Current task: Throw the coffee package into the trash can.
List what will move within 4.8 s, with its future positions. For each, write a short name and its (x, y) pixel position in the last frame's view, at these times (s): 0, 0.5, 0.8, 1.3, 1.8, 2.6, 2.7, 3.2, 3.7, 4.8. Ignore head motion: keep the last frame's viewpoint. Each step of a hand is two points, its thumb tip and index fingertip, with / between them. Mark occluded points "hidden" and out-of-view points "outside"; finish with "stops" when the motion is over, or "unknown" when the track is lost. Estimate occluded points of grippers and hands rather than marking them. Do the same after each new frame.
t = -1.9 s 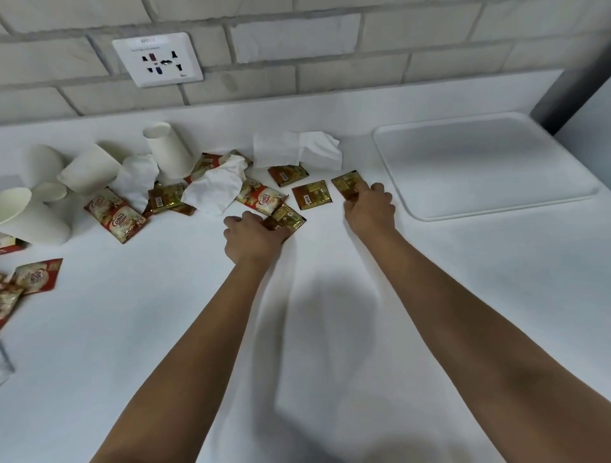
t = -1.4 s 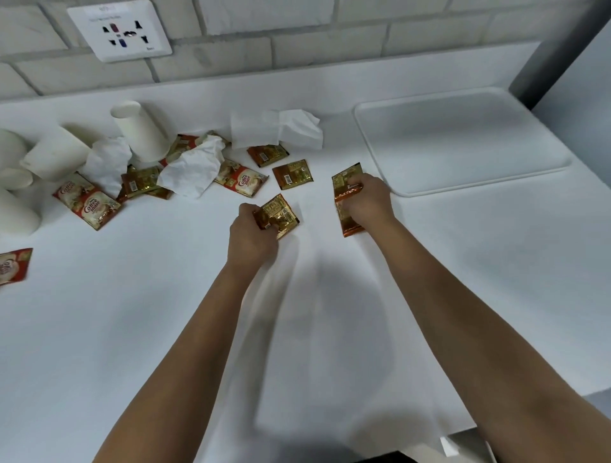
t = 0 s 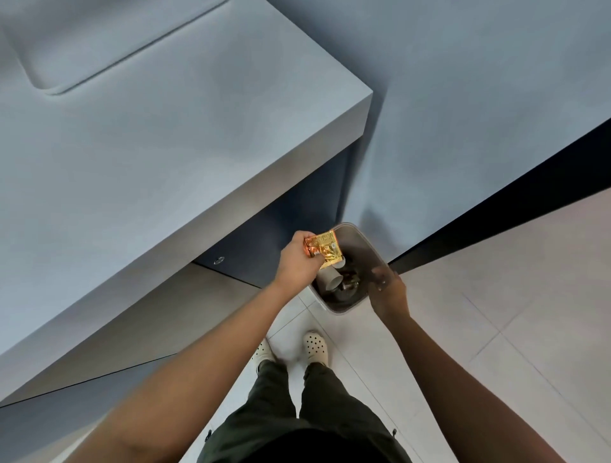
gold coffee sachet: (325, 248) (338, 260) (338, 260) hidden hidden hidden hidden hidden hidden hidden
red Coffee-mate double sachet: outside outside outside outside outside outside outside outside (284, 211) hidden
gold coffee sachet: outside outside outside outside outside outside outside outside (341, 167) (334, 285)
left hand: (323, 257)/(316, 237) (322, 235)/(329, 228) (271, 164)/(278, 154) outside outside outside outside outside (280, 202)/(289, 182) (300, 188)/(307, 176)
right hand: (375, 285)/(372, 273) (374, 249)/(376, 241) (337, 156)/(337, 134) (95, 128)/(87, 113) outside outside outside (35, 60)/outside (361, 167)/(359, 148) (352, 170)/(348, 157)

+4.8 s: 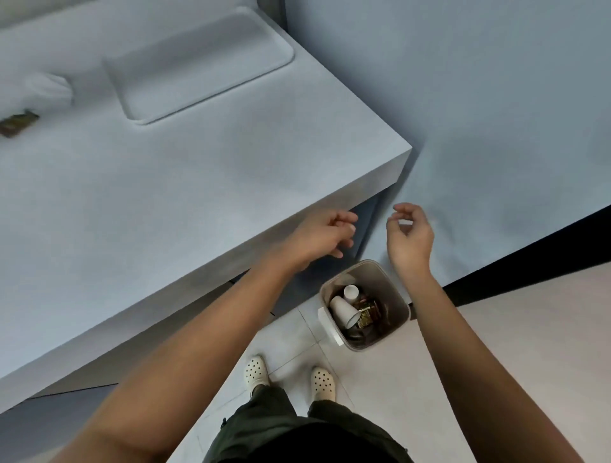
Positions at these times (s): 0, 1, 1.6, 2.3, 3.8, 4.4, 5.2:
gold coffee sachet: (17, 123) (17, 123) (14, 126) (35, 153) (399, 286) hidden hidden
crumpled white tissue: outside outside outside outside (357, 276) (363, 294) (344, 308)
left hand: (344, 223)/(349, 213) outside outside outside (351, 289)/(354, 293) (356, 288)/(359, 287) (159, 136)/(165, 125)
right hand: (389, 212)/(387, 200) (32, 170)/(26, 161) (6, 145)/(1, 116) (10, 161)/(17, 131) (402, 287)/(402, 281) (396, 305)/(395, 304) (233, 139)/(222, 126)

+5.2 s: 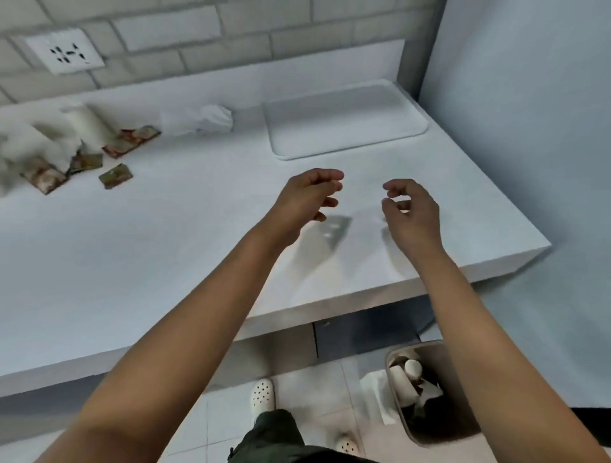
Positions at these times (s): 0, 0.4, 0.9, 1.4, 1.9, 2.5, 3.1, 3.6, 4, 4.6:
long white paper napkin: (198, 120) (198, 120) (198, 120) (190, 118) (181, 138) (218, 140) (502, 311) (458, 390) (439, 390) (468, 421)
single red and gold Coffee-mate sachet: (116, 176) (116, 176) (136, 182) (143, 180) (151, 179) (220, 159) (449, 296) (430, 380) hidden hidden
left hand: (329, 184)/(338, 177) (156, 163)/(158, 155) (121, 182)/(106, 167) (128, 177)/(120, 161) (119, 170)/(126, 164) (193, 157)/(197, 154) (438, 301)/(450, 305) (442, 389)/(439, 385) (420, 380)/(422, 378) (437, 259)/(445, 251)
right hand: (382, 198)/(376, 185) (223, 168)/(217, 158) (199, 143)/(199, 135) (181, 132)/(196, 112) (197, 137)/(200, 140) (245, 149)/(245, 149) (506, 316)/(501, 312) (452, 410)/(462, 393) (450, 420)/(450, 403) (489, 269)/(484, 252)

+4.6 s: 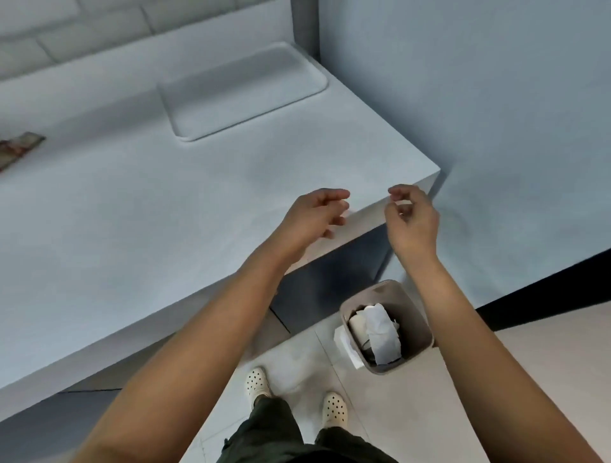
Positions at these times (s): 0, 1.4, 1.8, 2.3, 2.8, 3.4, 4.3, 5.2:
red Coffee-mate double sachet: hidden outside outside outside outside outside (339, 214) (364, 325)
red Coffee-mate double sachet: (6, 151) (6, 151) (12, 160) (31, 167) (36, 172) (53, 162) (403, 233) (380, 330)
left hand: (333, 201)/(341, 192) outside outside outside outside outside (319, 212)/(314, 185) (355, 305)/(356, 296)
right hand: (384, 200)/(378, 186) (26, 146)/(15, 143) (1, 162)/outside (1, 176)/(9, 153) outside/(8, 154) outside/(5, 137) (402, 211)/(396, 200) (405, 327)/(402, 325)

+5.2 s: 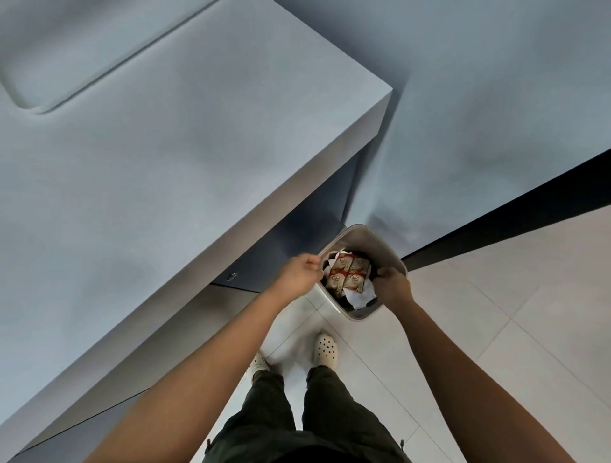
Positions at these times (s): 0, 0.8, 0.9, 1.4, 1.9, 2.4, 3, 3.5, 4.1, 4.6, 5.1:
gold coffee sachet: outside outside outside outside outside outside outside outside (347, 266) hidden hidden
gold coffee sachet: outside outside outside outside outside outside outside (62, 138) (405, 263) hidden hidden
left hand: (322, 272)/(323, 259) (10, 214)/(12, 190) outside outside outside outside outside outside (339, 272)/(340, 254) (327, 279)/(326, 271) (274, 207)/(282, 189)
right hand: (379, 277)/(376, 273) (135, 150)/(113, 144) (76, 169)/(55, 165) outside outside outside outside (80, 135)/(51, 115) (412, 261)/(417, 252) (392, 302)/(395, 294) (329, 168)/(322, 155)

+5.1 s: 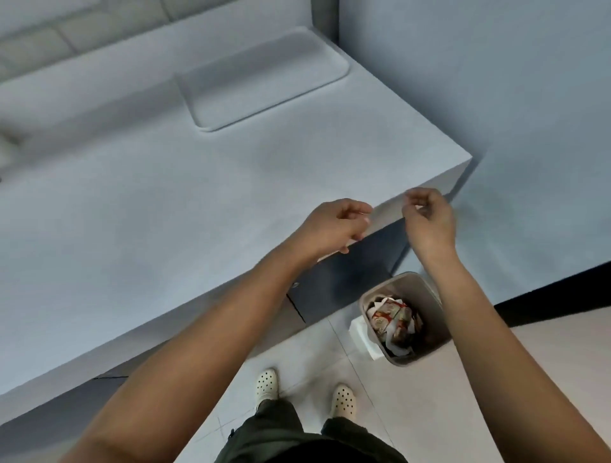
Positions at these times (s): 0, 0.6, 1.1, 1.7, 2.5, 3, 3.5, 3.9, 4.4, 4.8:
crumpled white tissue: outside outside outside outside outside (55, 102) (338, 165) (404, 286) (393, 307) (403, 312)
white paper cup: outside outside outside outside (22, 140) (153, 119) (404, 190) (449, 314) (418, 318) hidden
left hand: (367, 219)/(373, 208) (67, 200)/(72, 188) outside outside outside (42, 139)/(53, 130) (311, 202)/(310, 200) (383, 302)/(385, 297) (390, 305)/(386, 310) (392, 291)/(395, 289)
right hand: (410, 203)/(407, 191) (161, 183)/(151, 176) (38, 178)/(34, 172) outside outside (108, 112)/(118, 82) (401, 189)/(433, 170) (452, 306)/(472, 303) (418, 319)/(438, 308) (417, 312)/(425, 302)

